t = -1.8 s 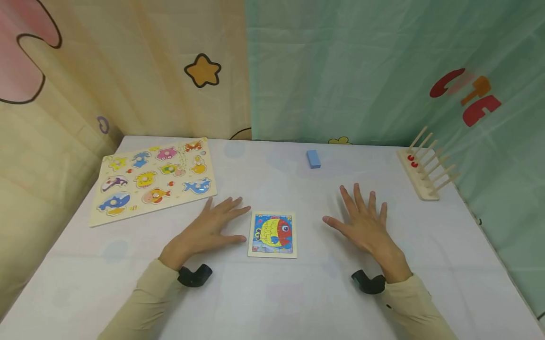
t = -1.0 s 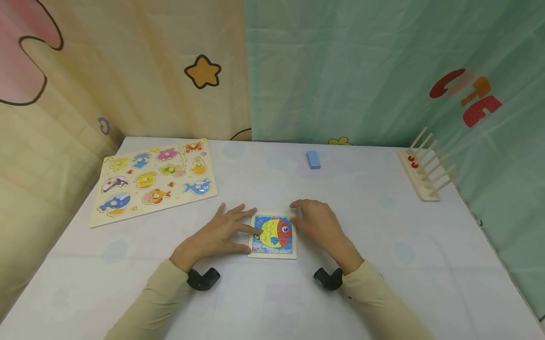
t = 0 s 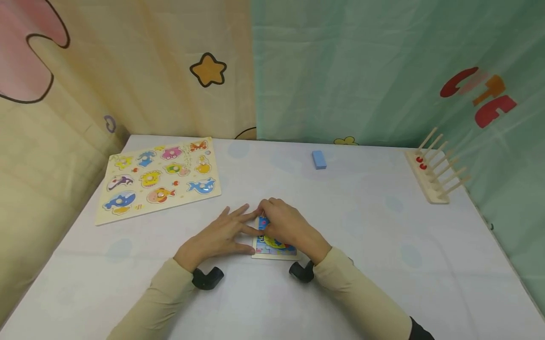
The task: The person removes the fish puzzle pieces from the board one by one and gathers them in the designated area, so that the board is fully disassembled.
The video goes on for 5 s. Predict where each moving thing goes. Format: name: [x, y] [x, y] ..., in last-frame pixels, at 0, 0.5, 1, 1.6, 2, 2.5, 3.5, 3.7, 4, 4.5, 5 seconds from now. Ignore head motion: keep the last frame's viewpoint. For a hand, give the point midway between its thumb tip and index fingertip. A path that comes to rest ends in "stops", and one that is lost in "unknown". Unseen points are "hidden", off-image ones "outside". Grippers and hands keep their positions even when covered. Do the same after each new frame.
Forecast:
blue corner puzzle piece: [263, 223] [262, 224] [262, 222] [264, 221] [266, 222] [283, 222] [315, 223] stops
right hand: [258, 223] [258, 227] [256, 223] [260, 219] [260, 220] [281, 220] [314, 221] [314, 221] [314, 221] [314, 219] [277, 221]

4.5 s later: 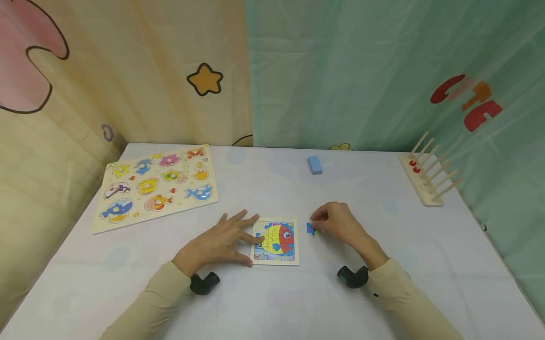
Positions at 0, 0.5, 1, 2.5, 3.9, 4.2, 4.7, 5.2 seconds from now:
yellow and blue fin puzzle piece: [275, 229] [275, 229] [273, 229] [299, 226] [329, 229] [330, 230] [332, 230] [335, 230]
right hand: [311, 223] [274, 226] [269, 230] [297, 225] [330, 227] [331, 225] [301, 219] [279, 223]

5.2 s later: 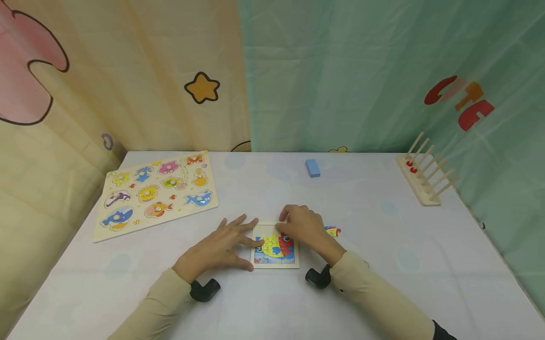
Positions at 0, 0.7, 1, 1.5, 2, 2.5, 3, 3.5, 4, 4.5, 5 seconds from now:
blue and red corner puzzle piece: [286, 235] [286, 235] [285, 235] [285, 235] [286, 230] [286, 231] [294, 230] [338, 231] [348, 231] stops
right hand: [278, 225] [278, 225] [279, 225] [278, 227] [280, 232] [284, 232] [294, 227] [339, 227] [349, 228] [351, 229] [327, 225]

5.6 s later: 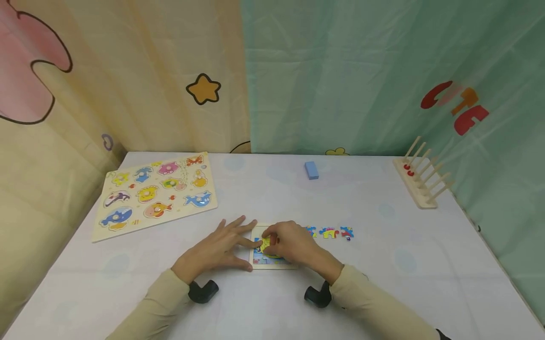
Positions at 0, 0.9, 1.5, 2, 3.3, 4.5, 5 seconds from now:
blue and yellow fish tail puzzle piece: [261, 247] [260, 246] [261, 250] [273, 240] [312, 248] hidden hidden
right hand: [262, 246] [262, 246] [260, 255] [273, 240] [312, 248] [272, 246] [272, 245]

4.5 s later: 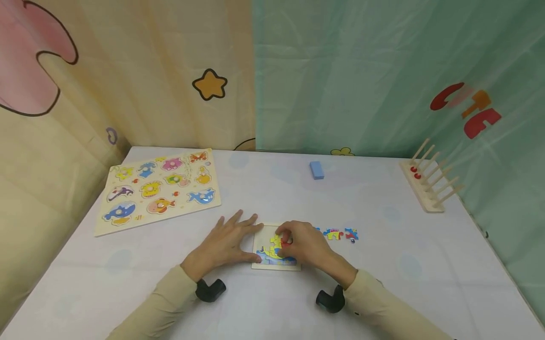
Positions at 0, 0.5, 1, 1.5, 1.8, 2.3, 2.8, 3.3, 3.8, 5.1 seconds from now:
yellow fish body puzzle piece: [276, 245] [276, 244] [276, 246] [277, 247] [295, 244] [332, 246] [336, 251] [336, 251] [336, 251] hidden
right hand: [275, 246] [276, 245] [273, 245] [275, 247] [295, 243] [332, 246] [337, 249] [337, 250] [337, 245] [291, 249]

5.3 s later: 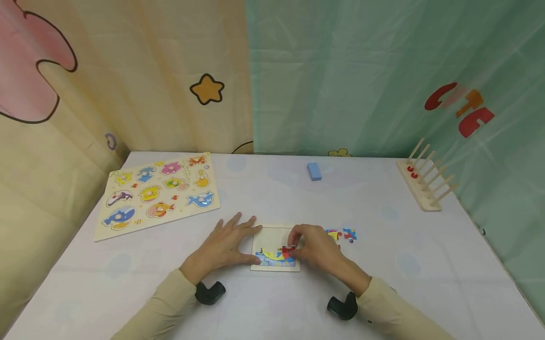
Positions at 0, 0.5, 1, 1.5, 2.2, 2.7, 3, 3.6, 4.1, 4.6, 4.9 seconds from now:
red fish face puzzle piece: [289, 249] [288, 248] [288, 245] [314, 247] [352, 252] stops
right hand: [288, 254] [286, 251] [287, 246] [315, 247] [353, 253] [355, 253] [355, 253] [344, 242] [274, 252] [264, 257] [263, 257]

